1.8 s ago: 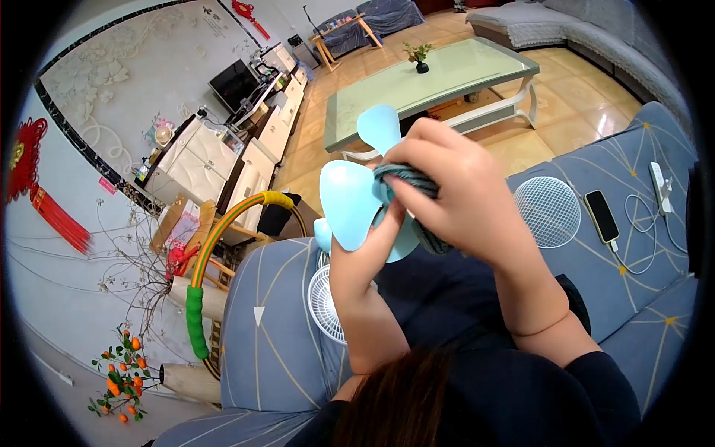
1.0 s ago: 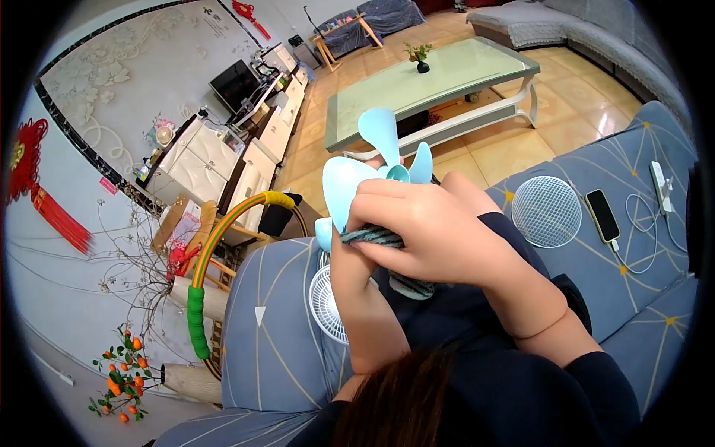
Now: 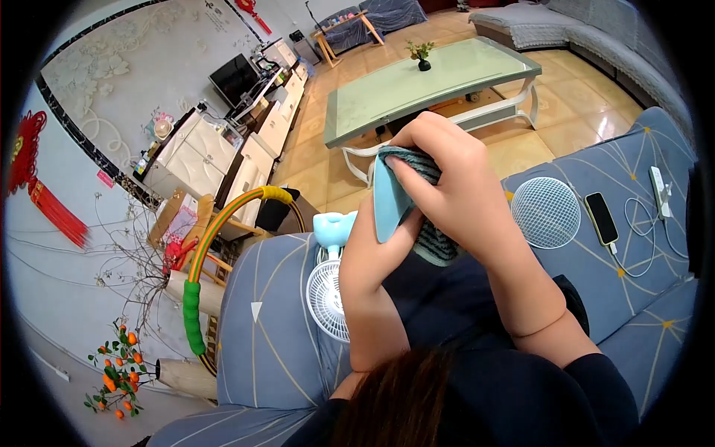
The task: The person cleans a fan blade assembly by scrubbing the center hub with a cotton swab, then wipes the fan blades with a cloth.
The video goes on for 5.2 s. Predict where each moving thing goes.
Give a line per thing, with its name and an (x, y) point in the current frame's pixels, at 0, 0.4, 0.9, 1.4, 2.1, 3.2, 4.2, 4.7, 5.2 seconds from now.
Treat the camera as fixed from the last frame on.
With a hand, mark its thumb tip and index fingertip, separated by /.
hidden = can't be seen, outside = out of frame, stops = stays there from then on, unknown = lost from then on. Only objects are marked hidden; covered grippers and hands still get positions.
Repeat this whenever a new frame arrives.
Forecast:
light blue fan blade assembly: (389, 192) (385, 180) (376, 170) (362, 173) (332, 168) (312, 178) (305, 179) (321, 173) (312, 175)
green and black striped cloth: (427, 207) (413, 218) (450, 190) (422, 197) (381, 229) (375, 245) (411, 210) (403, 208) (414, 215)
left hand: (420, 206)/(409, 183) (409, 198)/(395, 169) (385, 171)/(354, 142) (321, 170)/(328, 149) (294, 186)/(316, 146) (276, 198)/(313, 158) (261, 206)/(299, 161) (275, 197)/(313, 153) (262, 202)/(305, 159)
right hand: (401, 162)/(408, 148) (386, 209)/(385, 192) (424, 151)/(425, 137) (392, 185)/(393, 165) (356, 222)/(364, 206) (356, 244)/(361, 232) (385, 198)/(385, 182) (376, 194)/(379, 178) (388, 200)/(390, 183)

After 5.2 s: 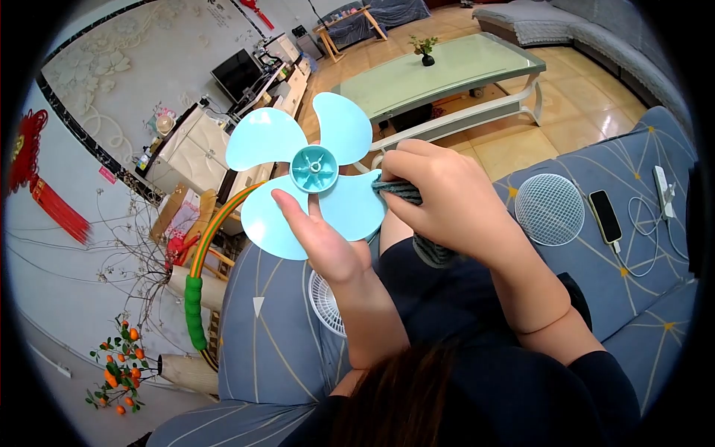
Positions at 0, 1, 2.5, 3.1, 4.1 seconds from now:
light blue fan blade assembly: (314, 169) (348, 164) (380, 171) (363, 161) (349, 169)
green and black striped cloth: (418, 210) (444, 201) (448, 212) (448, 207) (413, 195)
left hand: (263, 196)/(307, 152) (352, 168)/(362, 142) (398, 190)/(376, 140) (374, 176)/(386, 148) (361, 174)/(330, 155)
right hand: (391, 194)/(394, 177) (410, 158)/(411, 141) (416, 168)/(414, 168) (413, 161)/(414, 147) (394, 193)/(387, 150)

